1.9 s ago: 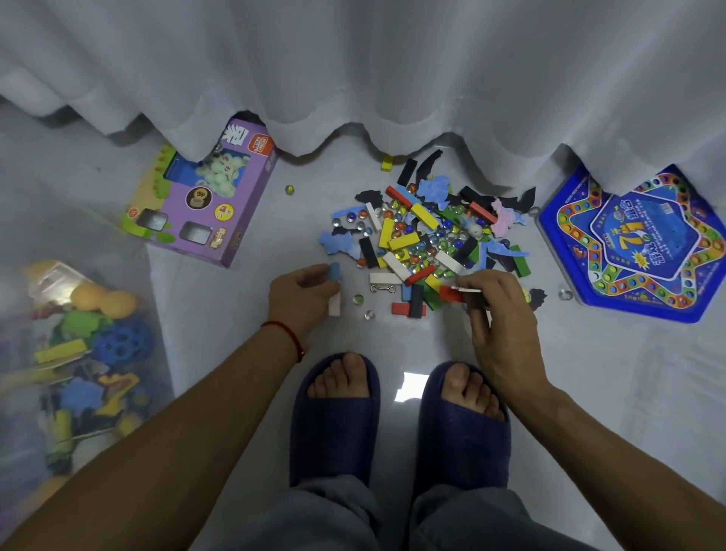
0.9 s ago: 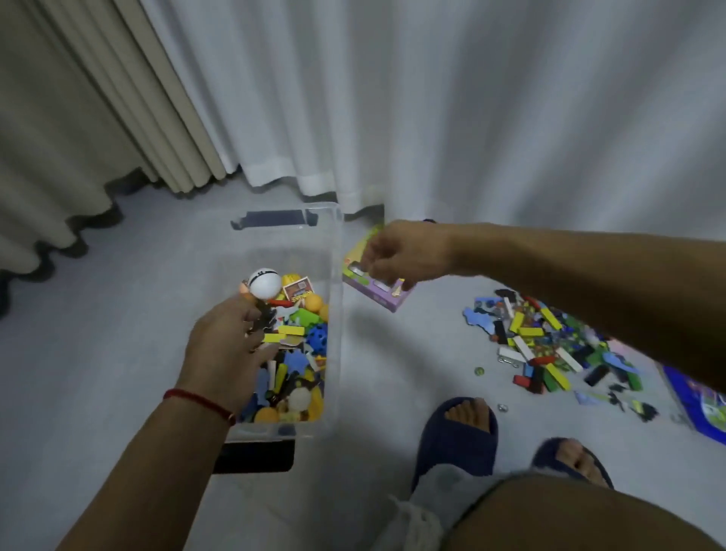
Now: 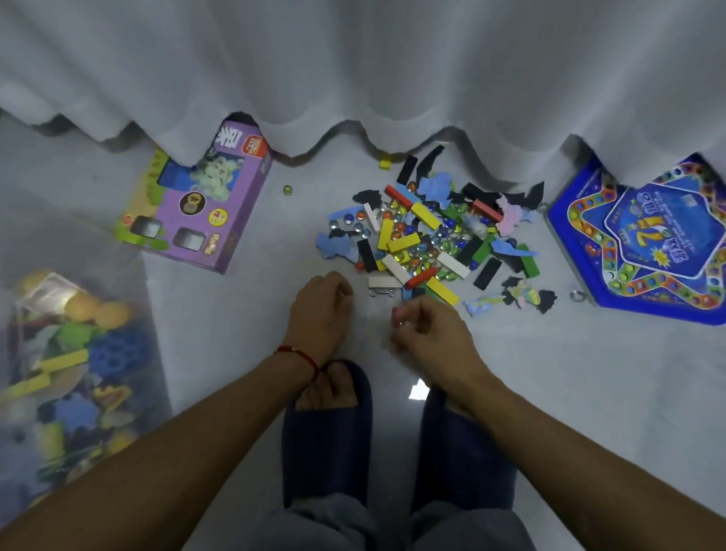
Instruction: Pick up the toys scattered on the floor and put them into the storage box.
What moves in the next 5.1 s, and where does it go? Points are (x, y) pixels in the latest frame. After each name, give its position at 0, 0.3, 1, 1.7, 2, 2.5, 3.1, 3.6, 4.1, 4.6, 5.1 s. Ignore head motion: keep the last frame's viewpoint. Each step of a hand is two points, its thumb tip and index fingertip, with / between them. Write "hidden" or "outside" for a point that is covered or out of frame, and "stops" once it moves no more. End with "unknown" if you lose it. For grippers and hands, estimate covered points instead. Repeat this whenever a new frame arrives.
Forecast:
white block: (385, 282) (385, 282) (382, 288) (369, 299) (363, 304) (309, 329) outside hidden hidden hidden hidden
crossed red and black blocks: (413, 309) (413, 309) (413, 309) (411, 310) (405, 307) (417, 294) outside hidden hidden hidden hidden
left hand: (345, 296)/(347, 294) (354, 287)/(365, 281) (381, 291)/(371, 277) (377, 305)/(361, 287) (358, 298)/(368, 311) (302, 291)/(338, 318) outside outside (409, 311)/(413, 301) (424, 306)/(417, 266) (433, 317)/(424, 273)
right hand: (398, 326)/(395, 319) (470, 308)/(473, 290) (475, 309)/(472, 310) (398, 321)/(430, 294) (401, 315)/(419, 293) (423, 310)/(437, 332) outside (104, 267)/(132, 284) (578, 359)/(578, 340) (504, 293)/(565, 264) (498, 298)/(534, 281)

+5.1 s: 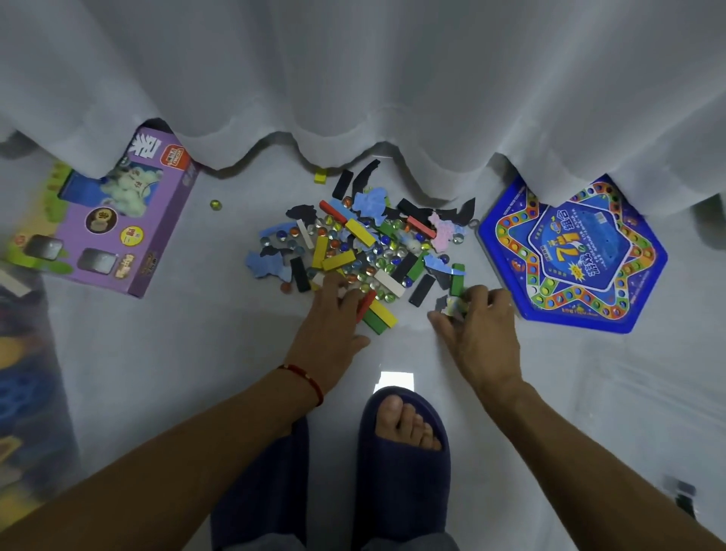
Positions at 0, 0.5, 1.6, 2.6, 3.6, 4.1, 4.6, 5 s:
black and yellow cartoon cutout: (453, 307) (442, 317) (475, 321) hidden hidden hidden hidden hidden
red block: (365, 303) (375, 317) (375, 317) (317, 322) hidden hidden hidden hidden
light blue block: hidden (353, 323) hidden (283, 338) hidden hidden hidden hidden
left hand: (369, 337)/(360, 292) (353, 343)/(353, 324) (334, 322)/(343, 310) (322, 331)/(316, 324) outside (263, 369)/(269, 349) (315, 337)/(319, 332) (284, 294)/(285, 276)
right hand: (432, 315)/(466, 297) (432, 324)/(452, 303) (481, 320)/(465, 309) (365, 321)/(387, 303) outside (344, 364)/(324, 339) (389, 317)/(396, 293) (410, 309)/(404, 303)

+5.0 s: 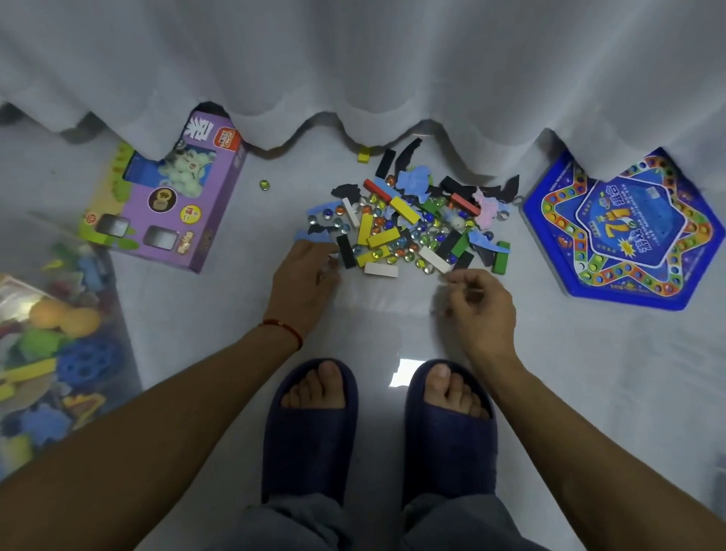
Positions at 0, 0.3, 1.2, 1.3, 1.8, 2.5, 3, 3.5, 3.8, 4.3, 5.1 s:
white block: (381, 269) (381, 269) (407, 312) (405, 316) hidden hidden hidden hidden hidden hidden hidden
blue animal cutout: (313, 236) (313, 236) (314, 241) (313, 244) (238, 281) hidden hidden hidden hidden hidden hidden
blue strip cutout with green and black blocks: (490, 249) (490, 249) (490, 249) (490, 249) (490, 249) (490, 249) (490, 249) (490, 249) (489, 250) (478, 241) (388, 312)
green glass marble: hidden hidden hidden hidden (282, 272) (282, 272) hidden hidden hidden (369, 306) hidden
left hand: (332, 270)/(332, 252) (337, 272)/(336, 267) (331, 253)/(298, 228) (325, 253)/(297, 234) (251, 282)/(238, 305) outside (205, 318)/(183, 302) (200, 288)/(203, 287) (342, 269)/(352, 275) (380, 277)/(394, 286) (399, 274)/(422, 288)
right hand: (457, 283)/(450, 278) (418, 261)/(417, 286) (397, 286)/(391, 312) (395, 290)/(388, 315) (390, 303)/(384, 326) outside (473, 333)/(474, 312) (462, 308)/(451, 312) (477, 259)/(487, 253) (476, 247)/(486, 226) (387, 311)/(387, 290)

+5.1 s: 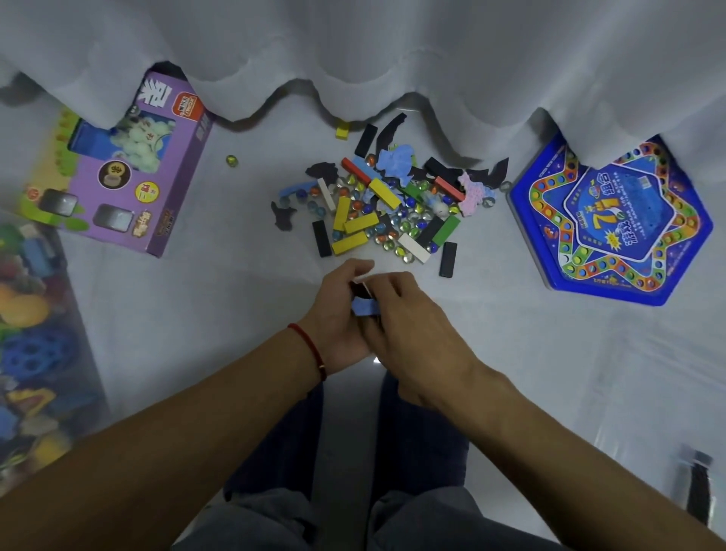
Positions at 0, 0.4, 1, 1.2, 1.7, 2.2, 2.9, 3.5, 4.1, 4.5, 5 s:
blue strip cutout with green and black blocks: (364, 303) (361, 309) (357, 305) (355, 302) (345, 326) (314, 349) outside hidden hidden hidden hidden
black block: (448, 259) (448, 259) (469, 261) (459, 248) hidden hidden outside hidden hidden hidden hidden
green block: (446, 229) (446, 229) (446, 229) (444, 234) (477, 265) (435, 285) hidden hidden hidden hidden hidden
blue animal cutout: (396, 161) (396, 161) (396, 161) (396, 161) (396, 161) (396, 161) (396, 161) (396, 161) (396, 161) (387, 164) (352, 182)
yellow block: (385, 193) (385, 193) (385, 193) (385, 193) (385, 193) (385, 193) (385, 193) (385, 193) (385, 193) (381, 183) (356, 203)
left hand: (376, 265)/(399, 281) (361, 283)/(393, 287) (351, 276)/(381, 280) (346, 275)/(380, 279) (334, 303)/(366, 307) (293, 329)/(333, 330) outside outside (243, 197)/(253, 172) (232, 158)/(237, 150) (311, 150)/(320, 157)
right hand: (361, 305)/(363, 281) (405, 268)/(392, 262) (459, 264)/(468, 246) (449, 252)/(449, 221) (476, 274)/(480, 255) (432, 294)/(436, 279) outside (155, 118)/(197, 150) (397, 213)/(398, 177) (376, 188)/(384, 140) (411, 184)/(403, 156)

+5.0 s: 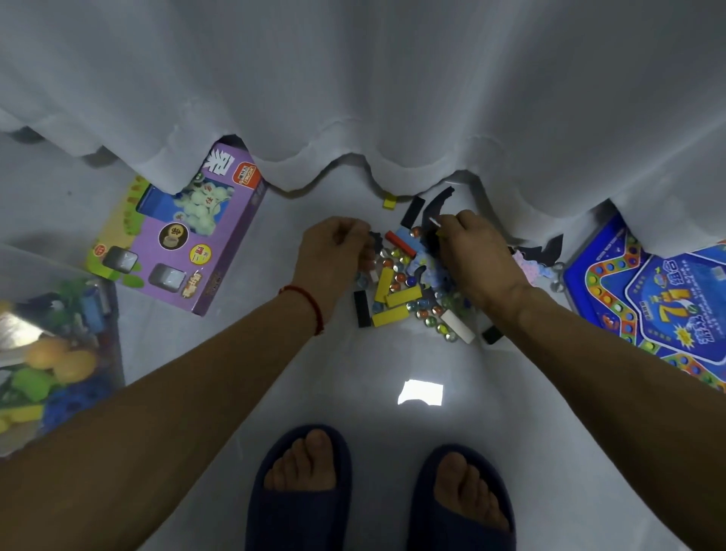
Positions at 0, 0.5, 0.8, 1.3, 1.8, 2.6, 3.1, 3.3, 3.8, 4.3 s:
blue animal cutout: (397, 257) (355, 279) (327, 287) (317, 304) (321, 319) outside hidden hidden hidden hidden
yellow block: (399, 276) (369, 302) (344, 304) (334, 320) (339, 337) outside hidden hidden hidden hidden
red and blue blocks: (403, 242) (403, 242) (403, 242) (399, 235) (410, 250) outside hidden hidden hidden hidden
left hand: (360, 227)/(368, 234) (358, 265)/(374, 263) (315, 258)/(356, 266) (301, 276)/(343, 286) (306, 287)/(350, 298) outside outside (162, 322)/(184, 311) (375, 346)/(364, 312) (386, 330)/(376, 314)
right hand: (456, 258)/(449, 230) (393, 274)/(389, 266) (412, 250)/(416, 231) (414, 245)/(416, 226) (426, 257)/(425, 238) outside (91, 307)/(118, 295) (493, 294)/(471, 276) (444, 359)/(494, 319) (434, 340)/(456, 320)

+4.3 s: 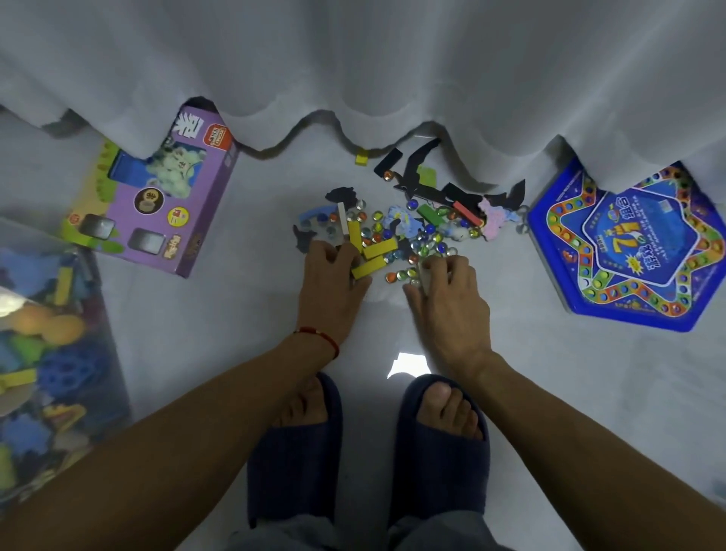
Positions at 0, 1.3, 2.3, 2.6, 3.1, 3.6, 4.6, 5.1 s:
black block: hidden hidden (165, 365) outside hidden hidden hidden hidden
white block: (424, 276) hidden (118, 434) outside hidden hidden hidden hidden
small yellow block: (361, 158) (361, 158) (361, 158) (361, 158) (361, 158) (361, 158) (383, 163) (380, 167)
red block with black cutouts: (466, 209) (466, 209) (466, 209) (466, 209) (466, 209) (466, 209) (454, 202) (461, 193)
left hand: (365, 278)/(354, 264) (379, 301)/(383, 291) outside outside outside (361, 234)/(359, 208) (397, 178)/(392, 153) (385, 178)/(385, 156)
right hand: (411, 283)/(430, 264) (397, 273)/(404, 263) (52, 406)/(40, 414) outside (292, 182)/(306, 203) (518, 212)/(493, 160) (452, 217)/(463, 196) (460, 204)/(470, 186)

